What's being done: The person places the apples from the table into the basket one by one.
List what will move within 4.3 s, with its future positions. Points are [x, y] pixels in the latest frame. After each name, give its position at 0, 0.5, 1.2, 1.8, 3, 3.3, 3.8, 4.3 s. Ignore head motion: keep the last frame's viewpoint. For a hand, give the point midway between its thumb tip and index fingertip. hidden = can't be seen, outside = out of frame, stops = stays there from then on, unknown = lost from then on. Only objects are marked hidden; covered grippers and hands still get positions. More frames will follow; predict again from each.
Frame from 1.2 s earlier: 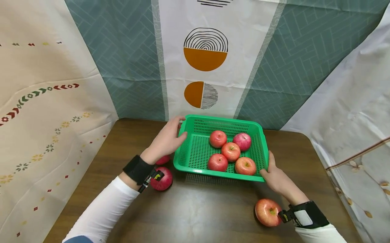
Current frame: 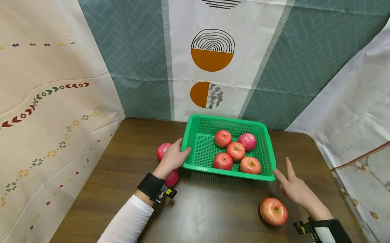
orange-red apple: [274, 211] [274, 211] [272, 210] [271, 209] [282, 207] [290, 199] [294, 176] [260, 154]
right hand: [280, 163] [279, 185] [259, 202] [260, 205] [275, 202] [285, 194] [289, 170] [253, 151]

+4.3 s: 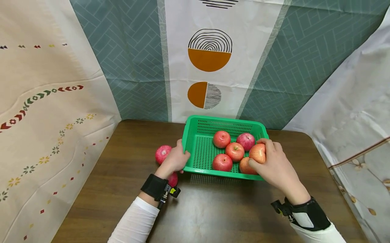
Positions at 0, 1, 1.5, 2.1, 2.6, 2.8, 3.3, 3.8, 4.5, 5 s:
orange-red apple: [260, 155] [210, 145] [208, 148] stops
right hand: [253, 151] [202, 146] [199, 151] [201, 152] [204, 149] [203, 148] [202, 148] [211, 143] [272, 147] [272, 157]

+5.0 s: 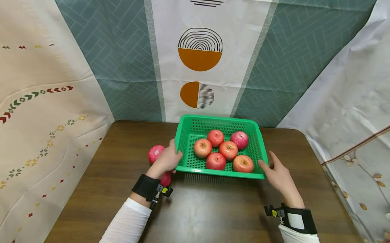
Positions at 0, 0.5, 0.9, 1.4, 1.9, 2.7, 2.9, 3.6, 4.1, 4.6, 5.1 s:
left hand: [177, 147] [177, 146] [177, 146] [177, 146] [177, 144] [171, 147] [168, 152] [166, 178] [165, 182] stops

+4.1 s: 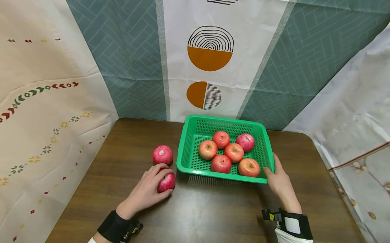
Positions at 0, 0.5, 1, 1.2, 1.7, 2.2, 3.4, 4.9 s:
dark pink-red apple: [165, 182] [166, 182] [166, 181] [167, 182] [166, 181] [169, 185] [194, 161] [198, 159]
left hand: [171, 183] [171, 184] [172, 182] [172, 182] [172, 181] [175, 182] [200, 159] [204, 160]

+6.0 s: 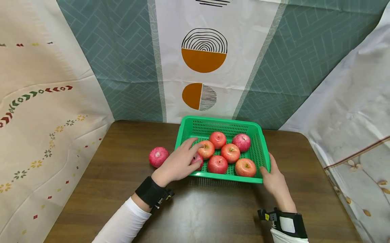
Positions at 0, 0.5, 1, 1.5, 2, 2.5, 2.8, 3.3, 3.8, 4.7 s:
pink-red apple: [158, 157] [158, 157] [158, 157] [160, 157] [159, 157] [160, 156] [160, 156] [161, 156] [160, 153] [175, 130]
left hand: [199, 153] [168, 141] [157, 147] [158, 151] [162, 156] [164, 154] [165, 155] [166, 155] [165, 151] [179, 129]

